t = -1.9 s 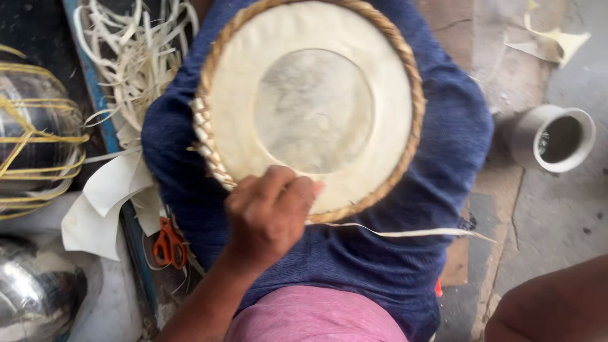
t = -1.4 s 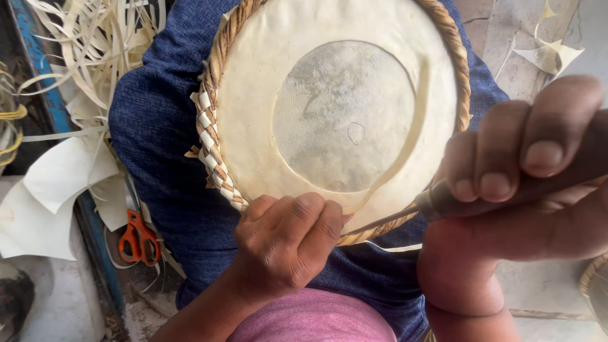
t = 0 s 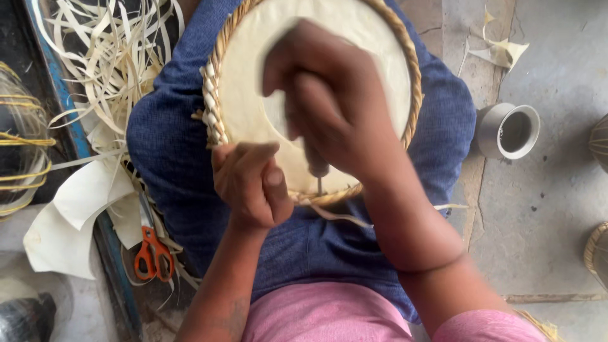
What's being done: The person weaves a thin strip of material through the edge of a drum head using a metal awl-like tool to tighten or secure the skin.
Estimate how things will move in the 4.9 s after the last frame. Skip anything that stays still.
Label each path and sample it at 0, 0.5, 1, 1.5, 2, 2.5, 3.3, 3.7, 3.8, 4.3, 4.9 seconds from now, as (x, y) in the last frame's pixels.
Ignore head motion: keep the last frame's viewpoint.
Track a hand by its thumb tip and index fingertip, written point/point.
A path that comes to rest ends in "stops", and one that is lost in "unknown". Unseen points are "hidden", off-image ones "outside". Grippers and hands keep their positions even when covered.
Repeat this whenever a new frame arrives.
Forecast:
wooden-handled metal awl: (314, 147) (313, 157) (321, 158) (321, 158) (321, 158) (321, 158) (292, 145) (307, 149) (311, 150) (308, 155) (308, 158)
thin cream hide strip: (366, 224) (366, 224) (320, 229) (308, 222) (299, 278) (299, 289) (284, 274) (291, 279) (294, 279) stops
left hand: (276, 170)/(275, 146) (273, 177)/(275, 159) (282, 165)/(283, 147) (310, 232)/(306, 232) (323, 250)/(329, 234) (328, 255)/(328, 243) (291, 226)/(294, 217) (293, 228)/(296, 218) (294, 229)/(296, 219) (296, 227)/(300, 219) (298, 231)/(302, 223)
right hand: (314, 82)/(298, 107) (317, 105)/(320, 98) (302, 236)/(311, 235) (306, 254)/(307, 260) (348, 263)/(349, 255) (348, 259)/(349, 249) (299, 129)/(316, 91) (315, 100)/(279, 109) (323, 83)/(282, 114) (321, 91)/(280, 119) (321, 93)/(277, 120)

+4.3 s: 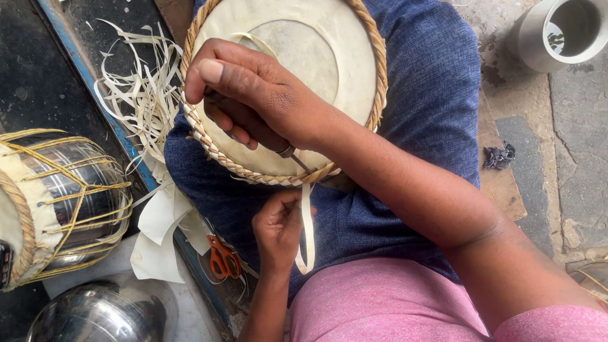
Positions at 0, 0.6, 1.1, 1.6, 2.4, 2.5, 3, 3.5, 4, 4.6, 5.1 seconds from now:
round drum head with braided rim: (284, 80) (284, 80) (284, 80) (287, 75) (280, 78) (280, 81) (293, 82) (292, 86) (292, 80) (277, 88) (271, 92)
wooden-handled metal awl: (258, 129) (259, 132) (260, 133) (261, 101) (363, 247) (372, 259) hidden hidden hidden (409, 234) (397, 141)
thin cream hide strip: (309, 252) (309, 254) (311, 244) (315, 229) (390, 130) (390, 130) (368, 218) (410, 205) (342, 76) stops
left hand: (303, 203)/(306, 195) (305, 206)/(308, 198) (314, 193)/(310, 188) (317, 181)/(319, 171) (316, 177)/(304, 170) (314, 178)/(302, 171) (309, 185)/(307, 177) (314, 185)/(303, 186) (317, 183)/(302, 180) (319, 183)/(304, 181) (311, 190)/(299, 172)
right hand: (210, 64)/(203, 103) (208, 67)/(200, 105) (214, 69)/(205, 101) (237, 119)/(246, 58) (390, 231)/(388, 208) (375, 261)/(370, 232) (316, 187)/(312, 173) (313, 183)/(324, 162) (352, 211)/(367, 199) (401, 262)/(366, 208) (426, 141)/(394, 140)

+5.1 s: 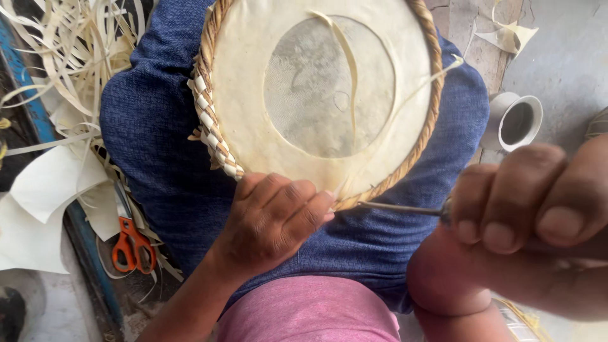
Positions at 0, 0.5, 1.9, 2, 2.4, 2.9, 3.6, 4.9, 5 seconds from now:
round drum head with braided rim: (319, 90) (303, 80) (306, 59) (308, 59) (311, 60) (311, 62) (313, 59) (319, 55) (321, 54)
wooden-handled metal awl: (503, 226) (466, 201) (410, 291) (404, 296) (407, 295) (414, 289) (413, 286) (416, 275) (417, 281)
left hand: (333, 216)/(333, 197) (321, 212)/(329, 199) (345, 217)/(331, 199) (349, 218)/(331, 200) (354, 212)/(329, 200) (355, 210)/(329, 202) (357, 205)/(329, 199) (363, 202)/(332, 198) (363, 201)/(332, 198)
right hand: (581, 260)/(544, 246) (557, 245)/(470, 214) (411, 323)/(403, 283) (401, 324)/(397, 286) (394, 323)/(394, 286) (406, 319)/(407, 273) (409, 315)/(411, 268) (413, 304)/(413, 260) (418, 303)/(415, 258)

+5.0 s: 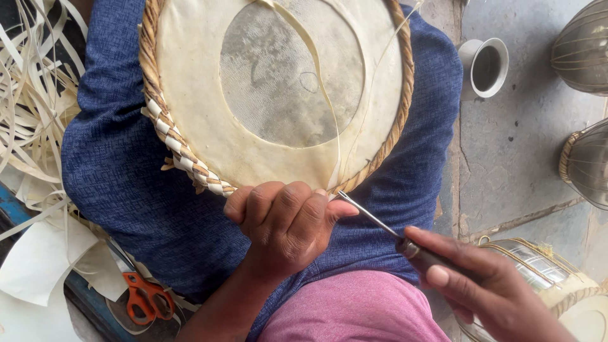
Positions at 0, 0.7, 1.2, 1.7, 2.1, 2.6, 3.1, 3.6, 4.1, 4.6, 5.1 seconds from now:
round drum head with braided rim: (279, 76) (283, 72) (282, 69) (287, 65) (285, 74) (296, 79) (313, 65) (309, 68) (310, 78) (306, 89) (295, 93)
wooden-handled metal awl: (423, 256) (419, 260) (416, 241) (395, 248) (387, 235) (378, 246) (383, 255) stops
small dark crumpled rag: hidden hidden hidden hidden hidden (440, 160) (440, 160) (491, 61) (597, 62) (390, 222) (438, 170)
left hand: (354, 198)/(324, 203) (354, 199)/(323, 201) (354, 200)/(324, 199) (352, 199)/(325, 197) (348, 200)/(326, 201) (341, 202)/(322, 196) (326, 183)/(309, 171) (327, 164)/(314, 155) (342, 167)/(329, 164) (337, 169)/(326, 168) (327, 165)/(316, 168)
right hand: (428, 274)/(414, 232) (423, 274)/(409, 234) (411, 268)/(404, 232) (396, 263)/(388, 224) (377, 253)/(372, 212) (374, 245)/(337, 214) (428, 147)/(438, 138) (479, 62)/(475, 51) (562, 76)/(575, 67) (374, 212)/(349, 191) (397, 138)/(389, 128)

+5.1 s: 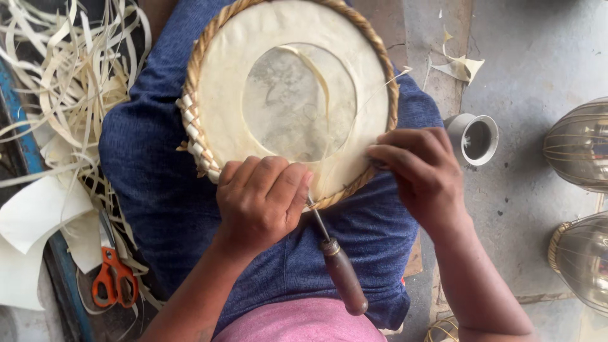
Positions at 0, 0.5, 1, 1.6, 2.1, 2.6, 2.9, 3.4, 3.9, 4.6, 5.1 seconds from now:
round drum head with braided rim: (290, 105) (286, 99) (276, 120) (282, 125) (284, 130) (302, 108) (300, 112) (323, 110) (327, 105) (318, 103) (314, 102)
wooden-handled metal awl: (338, 264) (338, 264) (338, 264) (338, 264) (338, 264) (338, 264) (338, 264) (338, 264) (338, 264) (340, 252) (340, 253)
thin cream hide strip: (326, 95) (326, 95) (326, 95) (326, 95) (326, 95) (326, 95) (319, 161) (358, 237) (355, 228) (323, 137) (325, 135)
thin cream hide strip: (359, 114) (355, 103) (310, 87) (363, 118) (388, 114) stops
small dark crumpled rag: (378, 162) (395, 53) (410, 56) (426, 59) (457, 119) (481, 166) (426, 188) hidden hidden hidden hidden
left hand: (309, 170)/(300, 171) (301, 173)/(295, 173) (288, 181)/(284, 172) (289, 179)/(283, 173) (290, 178)/(285, 174) (312, 169)/(304, 156) (321, 168)/(318, 162) (340, 213)/(348, 201) (369, 260)/(357, 250) (304, 189)/(292, 188) (307, 182)/(299, 187)
right hand: (377, 163)/(368, 151) (372, 64)/(374, 51) (321, 28)/(318, 17) (380, 64)/(380, 55) (351, 195)/(355, 189) (450, 160)/(455, 151) (412, 175)/(421, 159) (355, 236)/(342, 230) (373, 259)/(372, 251) (339, 258)/(316, 231) (347, 255)/(317, 237)

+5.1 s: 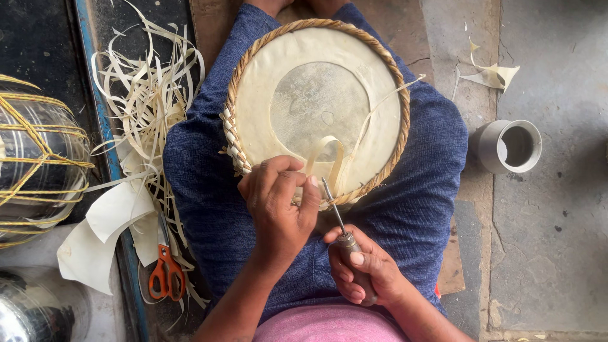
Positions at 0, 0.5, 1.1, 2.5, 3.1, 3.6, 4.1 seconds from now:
round drum head with braided rim: (317, 113) (318, 110) (318, 116) (312, 107) (312, 111) (317, 117) (317, 128)
wooden-handled metal awl: (351, 253) (394, 256) (445, 268) hidden hidden hidden hidden
thin cream hide strip: (329, 140) (346, 166) (343, 184) (346, 229) (364, 248) (363, 260) (344, 205)
left hand: (315, 181)/(308, 184) (332, 195)/(326, 193) (323, 211)/(325, 202) (316, 209)/(315, 201) (311, 218)/(313, 209) (314, 221)/(314, 210) (324, 216)/(310, 208)
right hand: (356, 253)/(330, 239) (388, 290)/(386, 273) (458, 202)/(458, 200) (472, 286)/(458, 283) (379, 255)/(378, 273) (352, 238)/(353, 215) (351, 222)/(352, 251)

